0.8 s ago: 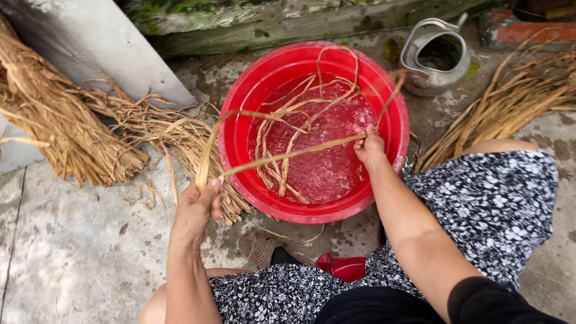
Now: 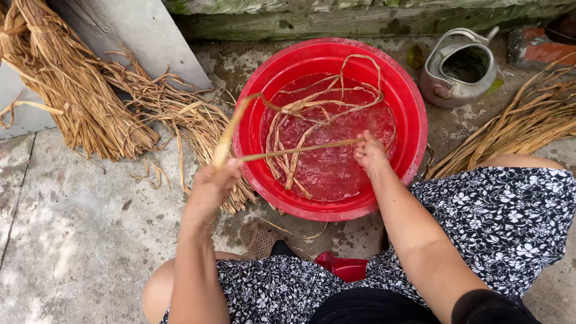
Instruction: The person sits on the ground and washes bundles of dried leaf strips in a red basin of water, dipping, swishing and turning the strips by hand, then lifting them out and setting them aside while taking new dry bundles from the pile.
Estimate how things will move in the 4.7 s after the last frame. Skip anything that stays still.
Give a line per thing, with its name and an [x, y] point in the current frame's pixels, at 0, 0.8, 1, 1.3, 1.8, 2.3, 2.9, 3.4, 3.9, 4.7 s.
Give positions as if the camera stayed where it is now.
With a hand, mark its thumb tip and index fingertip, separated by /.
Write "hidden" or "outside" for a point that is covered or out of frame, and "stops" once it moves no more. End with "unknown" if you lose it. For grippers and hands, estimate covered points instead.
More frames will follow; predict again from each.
bunch of long tan leaf strips: [275, 151] [302, 151] [272, 129] [228, 142] [204, 115] [234, 118] [308, 123] [306, 132] [299, 131] [272, 152]
left hand: [235, 161]/[238, 176] [302, 171]/[303, 174] [269, 164]/[272, 173] [171, 158]/[187, 165] [221, 129]/[221, 110] [253, 129]/[252, 115] [310, 141]/[305, 138] [309, 150]/[310, 152] [294, 160]/[296, 161] [236, 168]/[237, 171]
right hand: [367, 128]/[358, 134] [309, 139]/[304, 147] [353, 131]/[350, 134] [394, 127]/[378, 132] [305, 143]/[304, 150] [342, 166]/[339, 165] [326, 117]/[322, 116] [316, 131]/[313, 141] [376, 109]/[348, 117] [382, 124]/[367, 130]

